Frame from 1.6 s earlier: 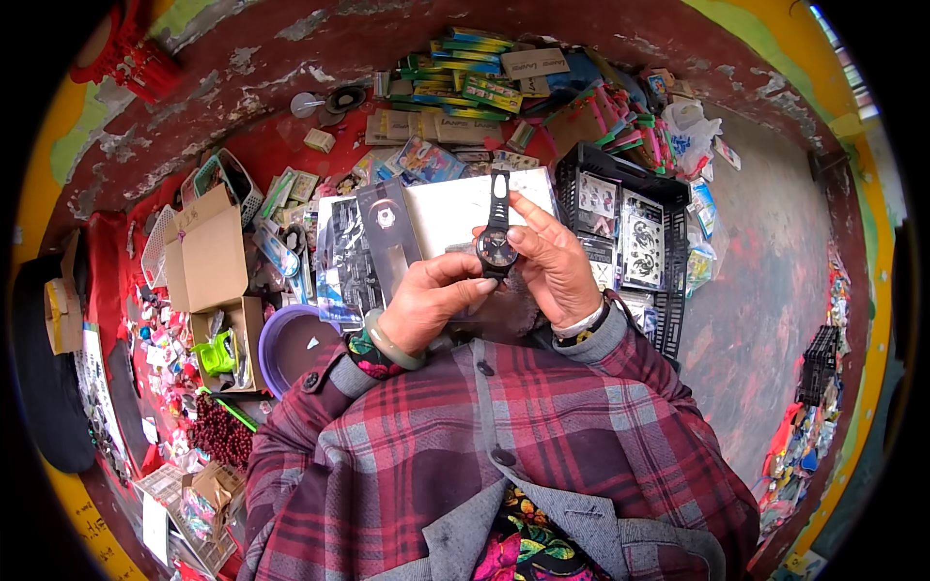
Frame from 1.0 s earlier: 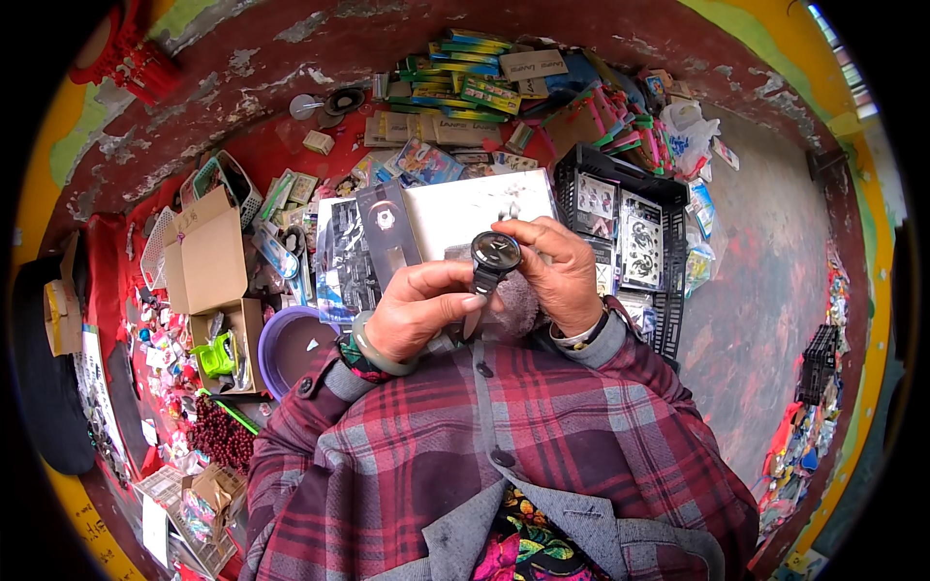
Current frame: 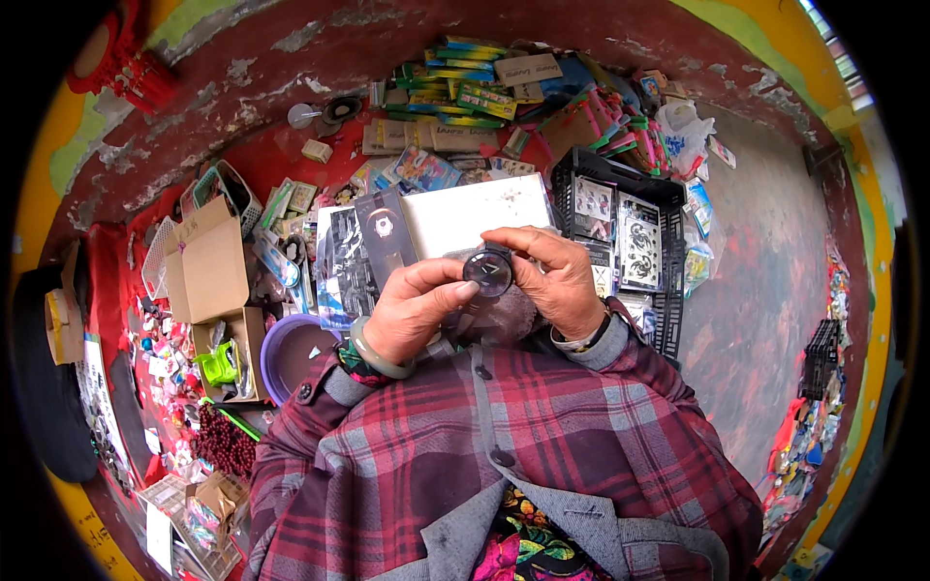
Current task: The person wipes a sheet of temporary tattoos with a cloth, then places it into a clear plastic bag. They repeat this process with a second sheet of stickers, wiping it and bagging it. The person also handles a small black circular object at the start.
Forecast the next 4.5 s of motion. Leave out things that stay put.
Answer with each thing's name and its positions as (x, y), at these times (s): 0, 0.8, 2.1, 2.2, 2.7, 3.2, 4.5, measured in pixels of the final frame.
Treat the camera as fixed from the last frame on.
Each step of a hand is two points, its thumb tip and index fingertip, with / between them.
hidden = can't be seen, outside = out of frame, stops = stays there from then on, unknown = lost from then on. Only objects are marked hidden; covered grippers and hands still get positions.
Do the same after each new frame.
black wristwatch: (488, 272) (453, 189) (415, 188) (416, 188) (475, 243) (467, 275) (537, 185)
long dark watch box: (387, 241) (387, 241) (387, 241) (387, 241) (387, 241) (387, 241) (425, 266)
left hand: (459, 287)/(478, 275) (407, 154)/(439, 135) (308, 169)/(356, 149) (310, 168)/(358, 149) (377, 183)/(428, 182) (471, 243)/(483, 265) (398, 273)/(430, 221)
right hand: (500, 264)/(489, 235) (505, 253)/(486, 271) (528, 217)/(515, 213) (526, 220)/(512, 212) (495, 275)/(482, 241) (497, 285)/(485, 272) (555, 222)/(537, 194)

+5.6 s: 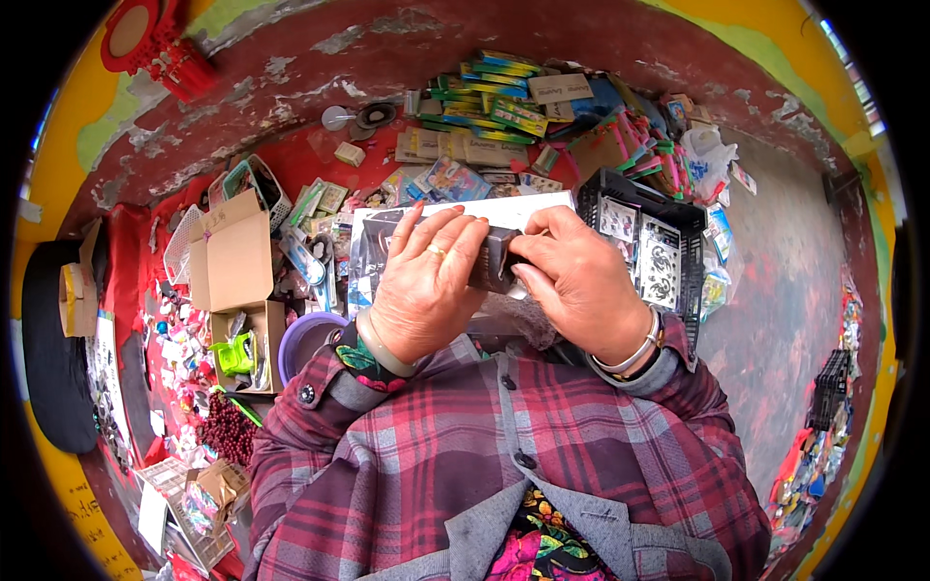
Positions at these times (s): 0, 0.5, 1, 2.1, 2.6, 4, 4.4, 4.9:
black wristwatch: (507, 261) (495, 253) (461, 234) (459, 235) (465, 247) (540, 203) hidden hidden
long dark watch box: (487, 259) (450, 243) (423, 241) (421, 249) (435, 252) (437, 311) (442, 316) (428, 327)
left hand: (470, 278)/(482, 221) (447, 270)/(439, 206) (421, 268)/(408, 203) (430, 279)/(413, 205) (448, 278)/(432, 207) (442, 232)/(489, 249) (442, 237)/(481, 265) (444, 259)/(494, 273)
right hand: (530, 274)/(517, 248) (568, 259)/(555, 228) (525, 224)/(534, 213) (542, 214)/(549, 200) (508, 244)/(516, 218) (554, 163)/(549, 168) (510, 221)/(495, 213) (528, 249)/(514, 239)

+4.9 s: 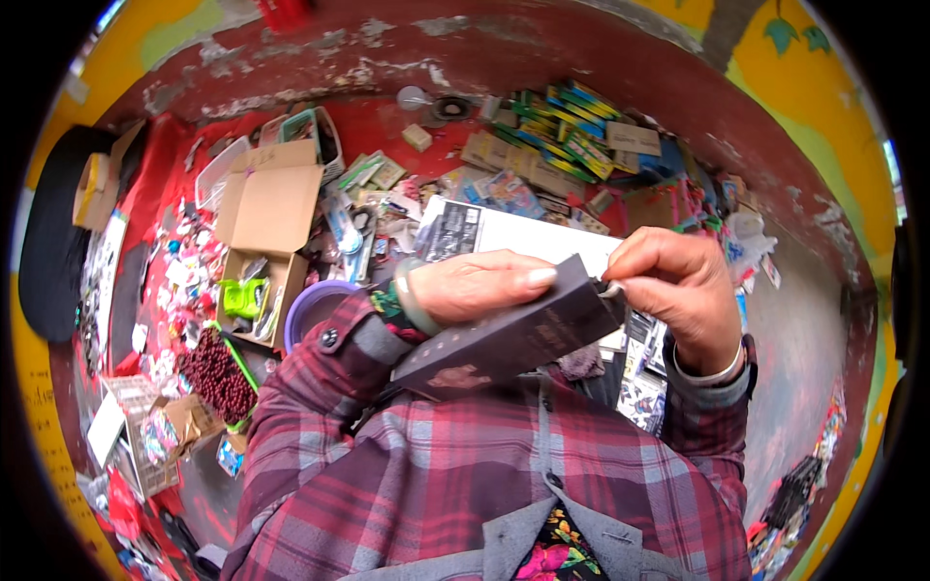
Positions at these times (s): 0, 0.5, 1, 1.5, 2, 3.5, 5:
long dark watch box: (509, 334) (411, 219) (323, 240) (346, 232) (361, 235) stops
gray-purple cloth: (581, 360) (581, 360) (581, 360) (581, 360) (566, 303) (647, 305) (683, 298)
white-backed tattoo sheet in clear sleeve: (516, 243) (516, 243) (516, 243) (516, 243) (516, 243) (557, 281) (578, 305)
left hand: (544, 275)/(573, 300) (368, 175)/(395, 148) (310, 214)/(290, 209) (313, 186)/(316, 197) (422, 248)/(422, 246) (470, 253)/(469, 236) (482, 283)/(492, 267)
right hand: (623, 288)/(613, 276) (622, 244)/(600, 232) (586, 292)/(570, 290) (603, 297)/(596, 281) (550, 343)/(544, 316) (646, 311)/(646, 283) (687, 300)/(685, 290)

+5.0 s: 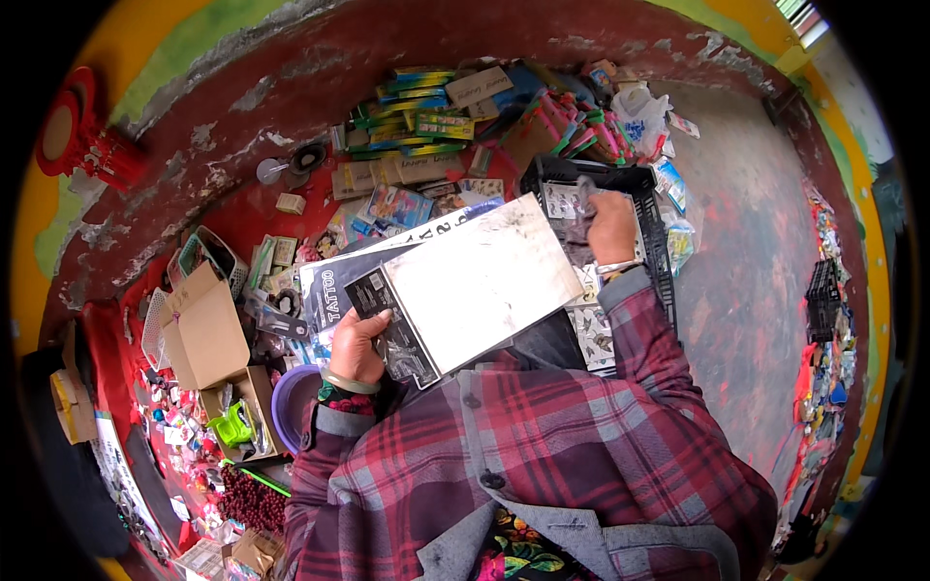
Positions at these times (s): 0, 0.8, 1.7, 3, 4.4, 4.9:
gray-purple cloth: (580, 215) (504, 253) (486, 231) (608, 268) (562, 303) (579, 287)
white-backed tattoo sheet in clear sleeve: (465, 289) (448, 282) (448, 291) (526, 177) (405, 285) (421, 269)
left hand: (385, 312)/(386, 291) (376, 298)/(379, 286) (385, 309)/(386, 287) (303, 263)/(372, 234) (307, 328)/(319, 309) (317, 313)/(331, 297)
right hand: (597, 208)/(590, 200) (520, 278)/(500, 250) (488, 237)/(481, 213) (618, 204)/(605, 210) (540, 254)/(538, 264) (566, 235)/(555, 234)

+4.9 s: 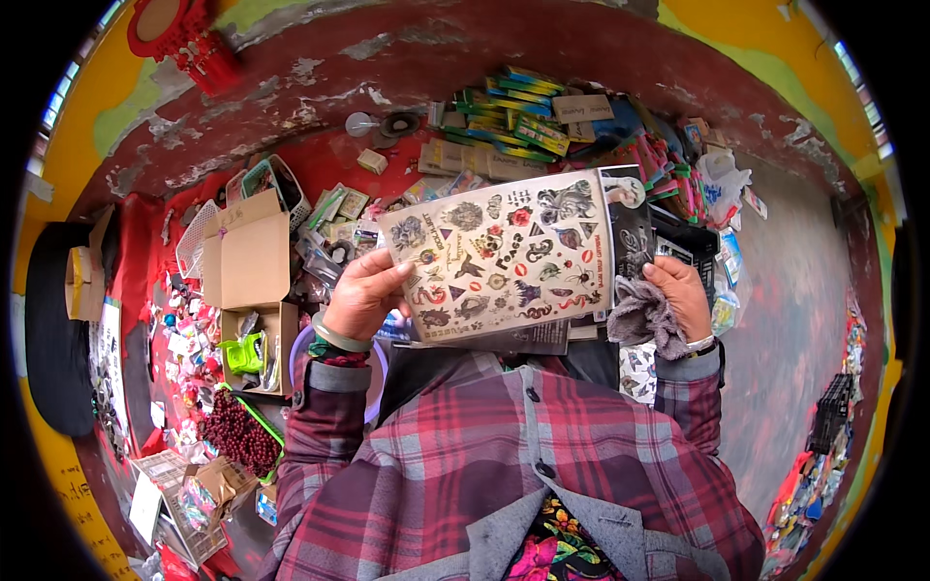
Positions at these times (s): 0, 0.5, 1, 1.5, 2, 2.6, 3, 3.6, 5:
gray-purple cloth: (644, 317) (616, 351) (548, 331) (536, 343) (535, 343) (528, 346) (525, 345) (519, 349) (551, 348)
white-backed tattoo sheet in clear sleeve: (516, 254) (538, 199) (572, 229) (580, 224) (586, 220) (607, 219) (584, 224) (595, 232) (567, 217)
left hand: (403, 263)/(419, 253) (449, 259)/(474, 239) (464, 292)/(482, 263) (492, 296)/(495, 279) (497, 293)/(498, 279) (497, 286)/(490, 270) (498, 287)/(492, 276) (490, 281)/(487, 282) (485, 306)/(487, 313)
right hand: (648, 266)/(638, 262) (614, 283)/(577, 277) (546, 264)/(522, 276) (536, 269)/(526, 313) (538, 270)/(527, 316) (535, 272)/(521, 318) (531, 273)/(518, 318) (518, 284)/(506, 301) (530, 283)/(519, 322)

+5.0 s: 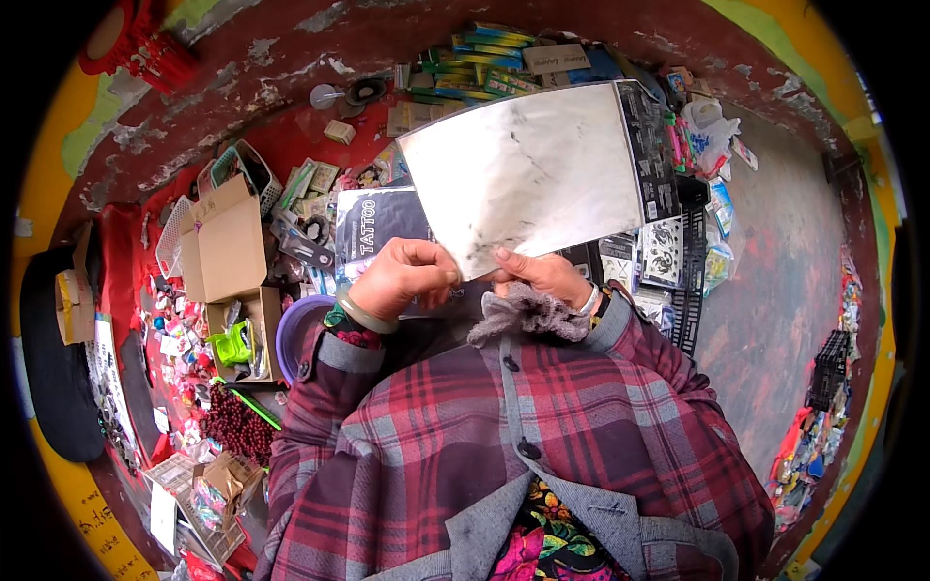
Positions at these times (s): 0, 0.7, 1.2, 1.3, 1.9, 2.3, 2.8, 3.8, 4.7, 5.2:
gray-purple cloth: (527, 315) (511, 306) (508, 305) (506, 305) (508, 304) (503, 305) (501, 303) (492, 284) stops
white-backed tattoo sheet in clear sleeve: (535, 171) (545, 165) (582, 158) (586, 159) (578, 159) (582, 171) (546, 183) (506, 211) (493, 220) (495, 214)
left hand: (450, 274)/(453, 282) (433, 264)/(438, 274) (485, 257)/(452, 246) (485, 260)/(456, 247) (467, 255)/(459, 246) (469, 257)/(461, 251) (443, 244)/(440, 237) (417, 261)/(412, 254) (384, 271)/(385, 276) (427, 249)/(405, 247)
right hand: (499, 246)/(491, 289) (508, 236)/(490, 266) (505, 244)/(493, 247) (505, 245)/(491, 248) (505, 244)/(496, 242) (500, 250)/(490, 244) (504, 240)/(495, 262) (477, 241)/(473, 239) (475, 240)/(473, 231) (472, 241)/(468, 229)

